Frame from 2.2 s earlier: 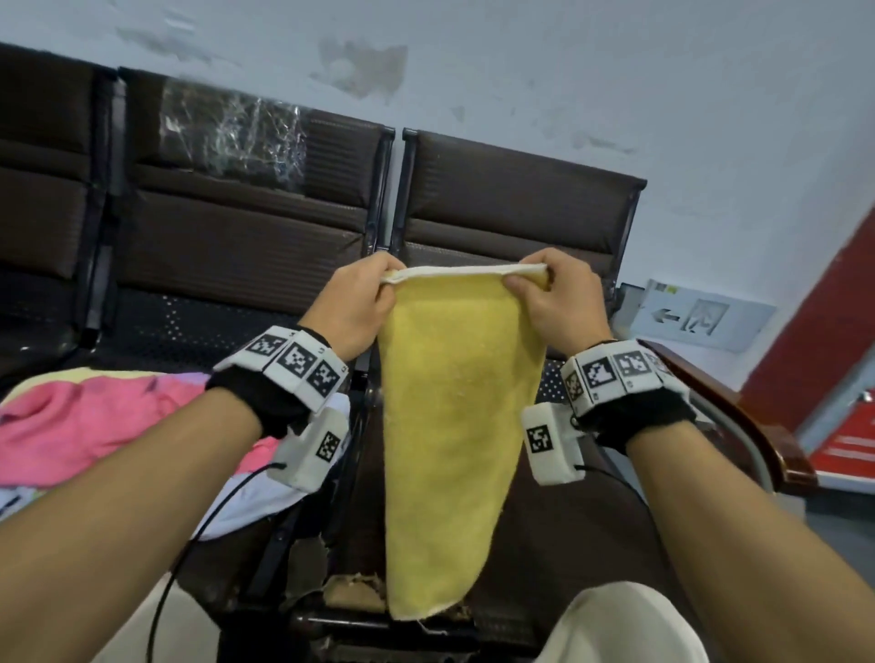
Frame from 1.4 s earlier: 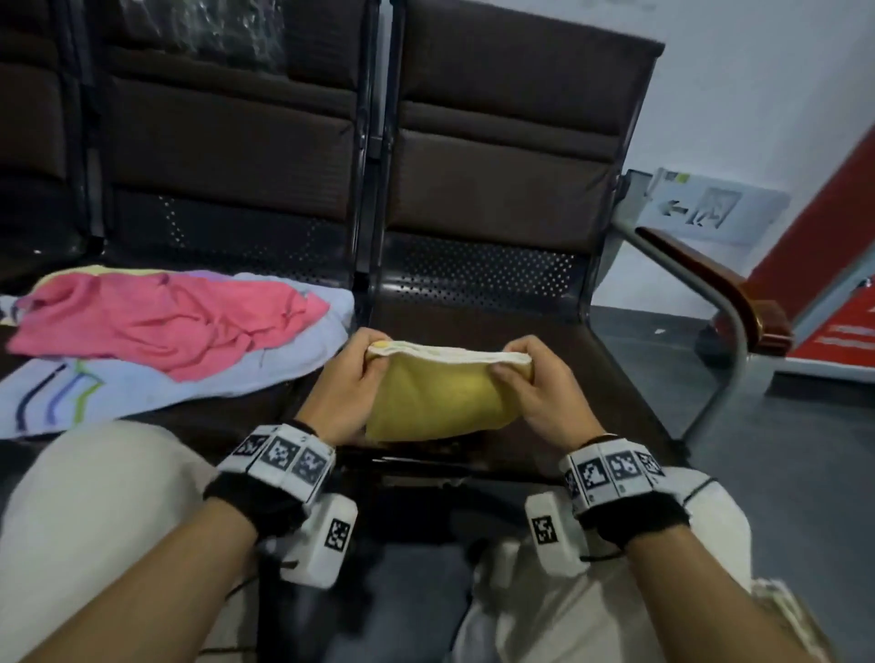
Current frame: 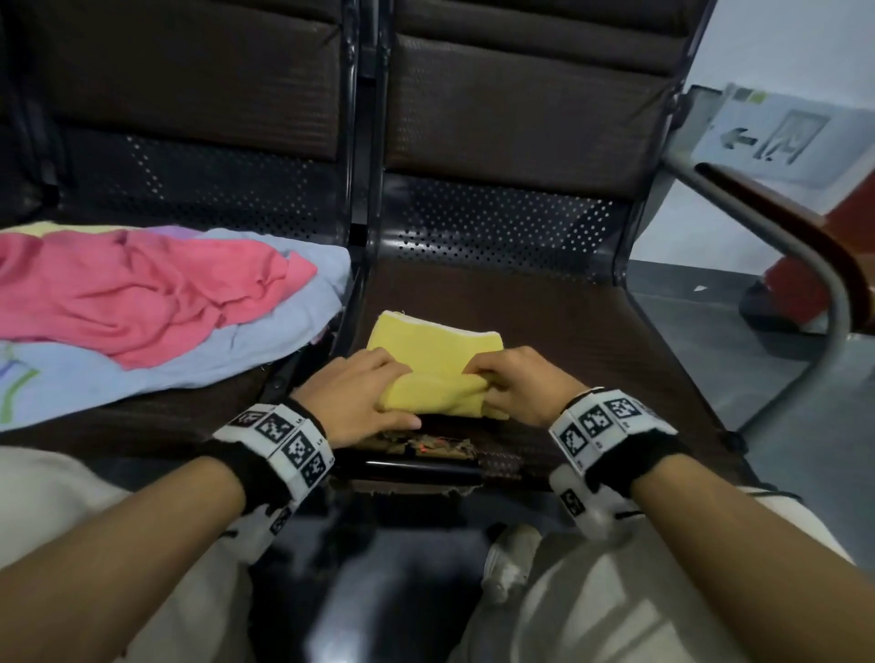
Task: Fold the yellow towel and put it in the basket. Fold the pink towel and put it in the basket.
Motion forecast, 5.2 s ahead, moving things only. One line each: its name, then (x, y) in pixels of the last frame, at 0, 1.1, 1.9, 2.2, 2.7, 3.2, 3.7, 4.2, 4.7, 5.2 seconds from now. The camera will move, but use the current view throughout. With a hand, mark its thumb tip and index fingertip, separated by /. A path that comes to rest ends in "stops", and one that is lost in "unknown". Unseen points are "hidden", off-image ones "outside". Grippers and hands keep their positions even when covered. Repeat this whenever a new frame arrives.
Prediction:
yellow towel: (435, 366) (438, 343) (470, 301) outside outside outside outside outside hidden hidden
left hand: (416, 417)/(413, 370) (396, 341)/(398, 326) (469, 341)/(467, 250) (606, 313)/(596, 277) (839, 656)/(807, 615) outside outside (748, 370)/(746, 390) (290, 303)/(295, 310) (186, 330)/(183, 310)
right hand: (488, 392)/(463, 376) (479, 349)/(508, 365) (522, 257)/(532, 230) (797, 233)/(789, 186) outside outside outside (814, 438)/(786, 427) (378, 295)/(377, 294) (256, 319)/(253, 307)

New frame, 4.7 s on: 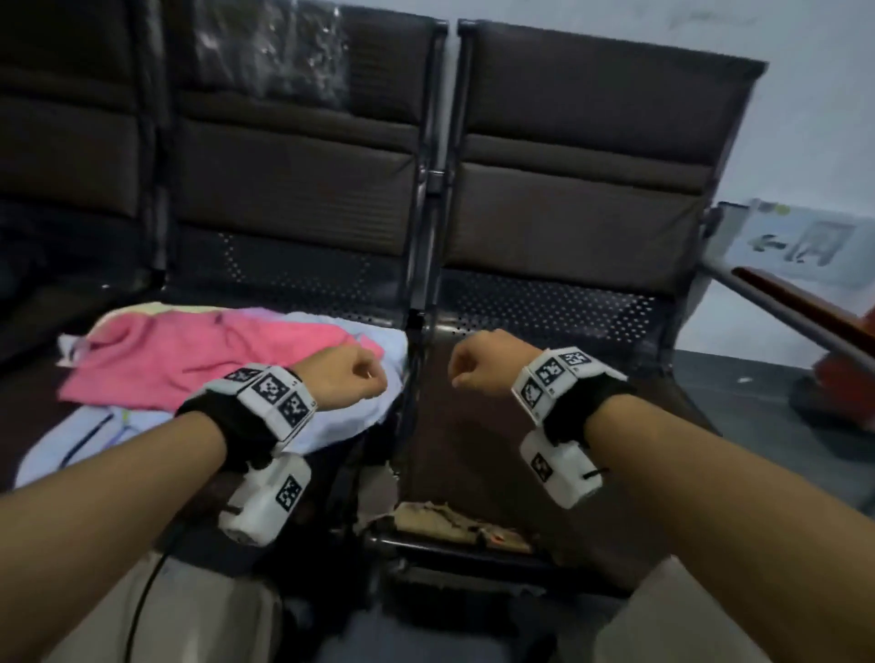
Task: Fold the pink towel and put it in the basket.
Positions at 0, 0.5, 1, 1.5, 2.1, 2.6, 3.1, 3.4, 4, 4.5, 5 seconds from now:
pink towel: (198, 355) (215, 348) (202, 354) (357, 380) (453, 429) (463, 412) (510, 412) (521, 428) (462, 403) (477, 427) (502, 416)
left hand: (377, 387)/(380, 394) (272, 406)/(269, 387) (279, 388)/(282, 393) (427, 366)/(418, 367) (480, 321)/(481, 327) (433, 361)/(410, 364) (492, 288)/(501, 292) (529, 348)/(518, 355) (420, 272)/(423, 293) (491, 328)/(491, 329) (466, 391)/(462, 381)
right hand: (454, 382)/(451, 381) (331, 397)/(327, 385) (361, 369)/(362, 371) (545, 285)/(542, 292) (484, 336)/(476, 369) (560, 309)/(547, 316) (543, 314)/(537, 339) (535, 329)/(522, 329) (510, 395)/(521, 405) (483, 365)/(486, 382) (563, 304)/(562, 336)

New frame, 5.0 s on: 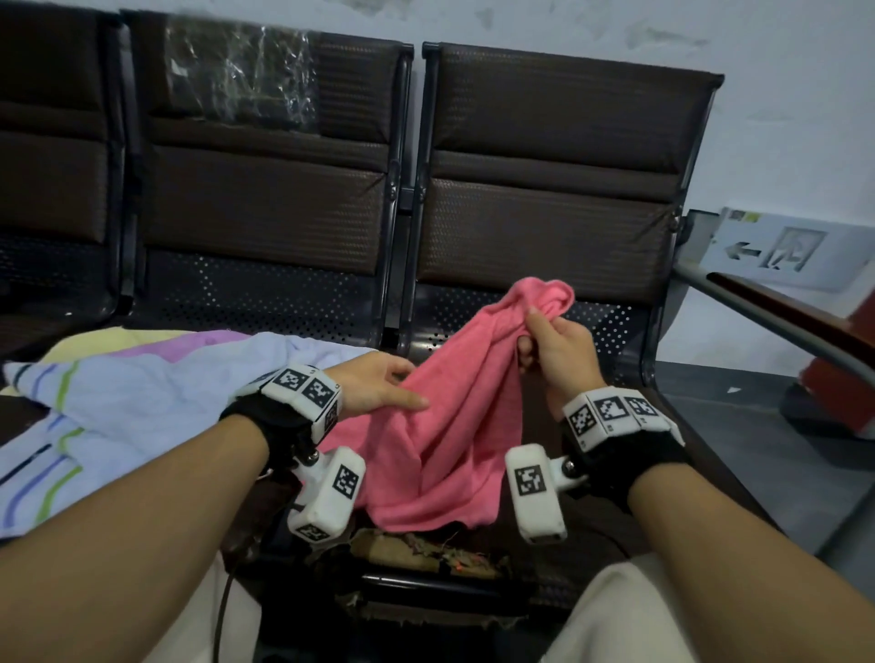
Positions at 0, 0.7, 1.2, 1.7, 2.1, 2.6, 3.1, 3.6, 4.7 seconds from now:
pink towel: (448, 424) (450, 428) (447, 423) (442, 444) (444, 443) (430, 430) (408, 421) (421, 423) (412, 430)
left hand: (428, 404)/(426, 394) (441, 320)/(440, 322) (422, 295)/(428, 296) (425, 345)/(443, 358) (432, 337)/(447, 348) (381, 317)/(402, 327) (300, 315)/(307, 314) (311, 313)/(327, 315) (261, 321)/(275, 314)
right hand: (528, 309)/(525, 341) (478, 327)/(463, 334) (461, 362)/(459, 373) (429, 365)/(444, 366) (427, 351)/(435, 352) (415, 375)/(443, 374) (505, 414)/(540, 431) (571, 395)/(571, 396) (537, 385)/(550, 395)

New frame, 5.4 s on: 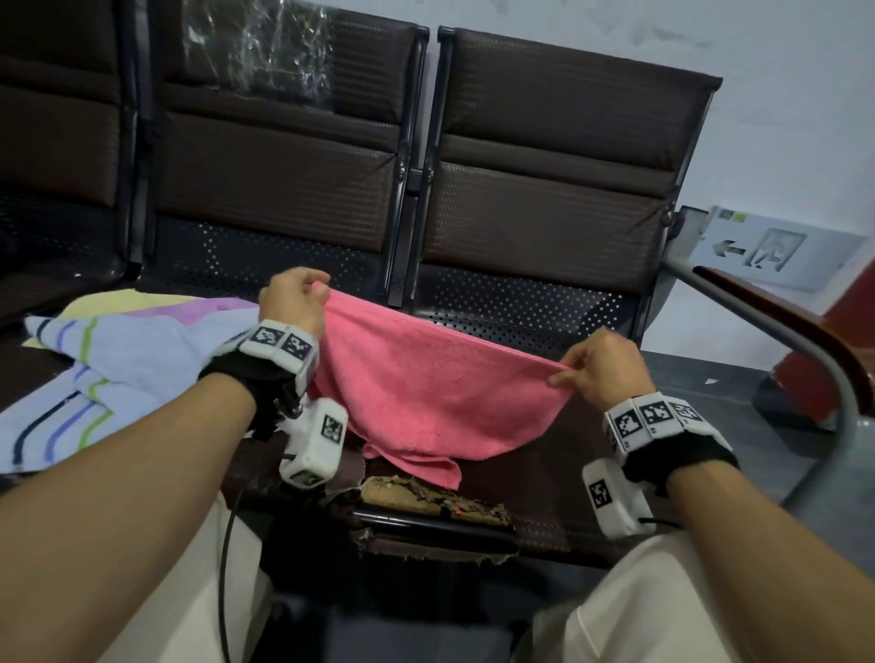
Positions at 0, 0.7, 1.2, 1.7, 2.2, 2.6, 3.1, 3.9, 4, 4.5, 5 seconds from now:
pink towel: (427, 387) (477, 367) (483, 377) (464, 426) (468, 444) (472, 453) (464, 448) (451, 449) (453, 442) (460, 301) (481, 349)
left hand: (318, 286)/(328, 280) (402, 247)/(402, 256) (345, 162)/(344, 174) (421, 267)/(426, 281) (459, 319)/(459, 315) (471, 319)/(485, 332) (441, 317)/(456, 318) (408, 302)/(420, 305) (409, 287)/(422, 291) (413, 130)/(421, 137) (419, 291)/(436, 293)
right hand: (547, 380)/(556, 375) (637, 241)/(629, 252) (665, 205)/(656, 226) (530, 303)/(525, 302) (485, 350)/(492, 353) (478, 338)/(486, 340) (476, 349)/(503, 370) (509, 361)/(508, 353) (520, 345)/(508, 340) (535, 168)/(539, 163) (524, 342)/(531, 336)

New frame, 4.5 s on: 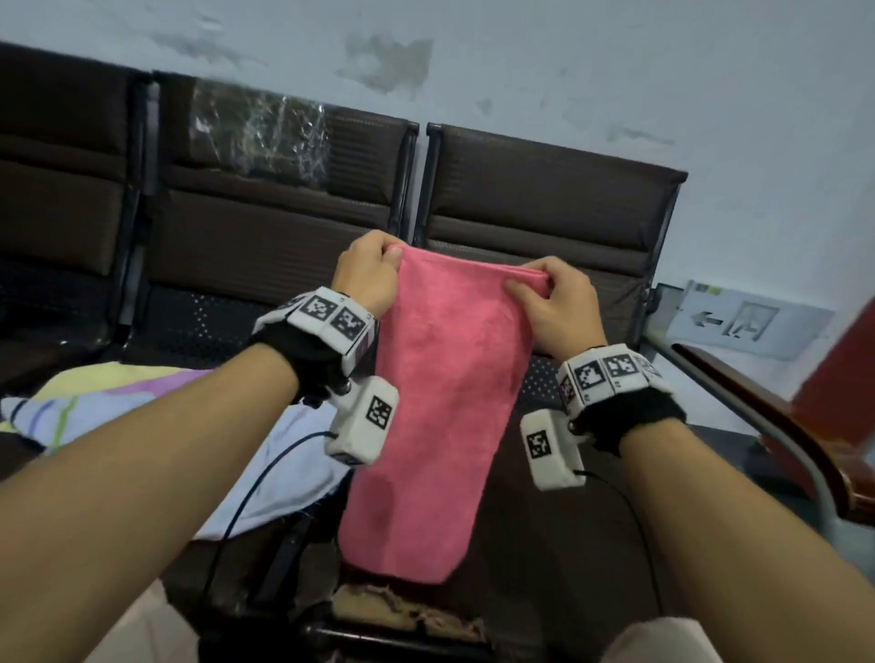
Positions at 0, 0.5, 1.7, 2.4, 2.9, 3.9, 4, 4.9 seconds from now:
pink towel: (437, 403) (457, 462) (441, 530) (454, 540) (445, 511) (499, 497) (543, 491) outside
left hand: (395, 243)/(403, 246) (397, 398)/(414, 399) (402, 514)/(420, 491) (398, 525)/(407, 527) (396, 488)/(396, 480) (515, 515)/(504, 458) (541, 506)/(530, 466) outside
right hand: (509, 280)/(512, 277) (500, 449)/(506, 447) (474, 592)/(466, 546) (505, 590)/(493, 554) (490, 493)/(497, 502) (523, 462)/(517, 417) (573, 439)/(564, 398) outside

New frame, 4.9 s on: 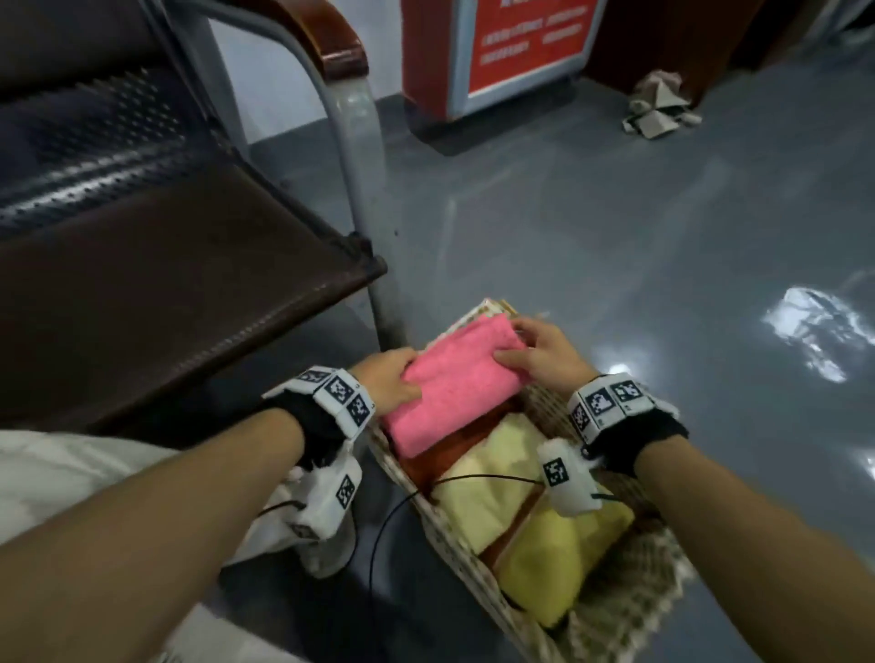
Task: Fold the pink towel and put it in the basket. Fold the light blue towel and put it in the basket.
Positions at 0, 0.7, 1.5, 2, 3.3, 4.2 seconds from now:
pink towel: (455, 383) (434, 426) hidden hidden hidden hidden
left hand: (420, 395)/(419, 371) (319, 312)/(330, 312) outside outside outside outside
right hand: (496, 361)/(492, 336) (409, 324)/(400, 317) outside outside outside outside

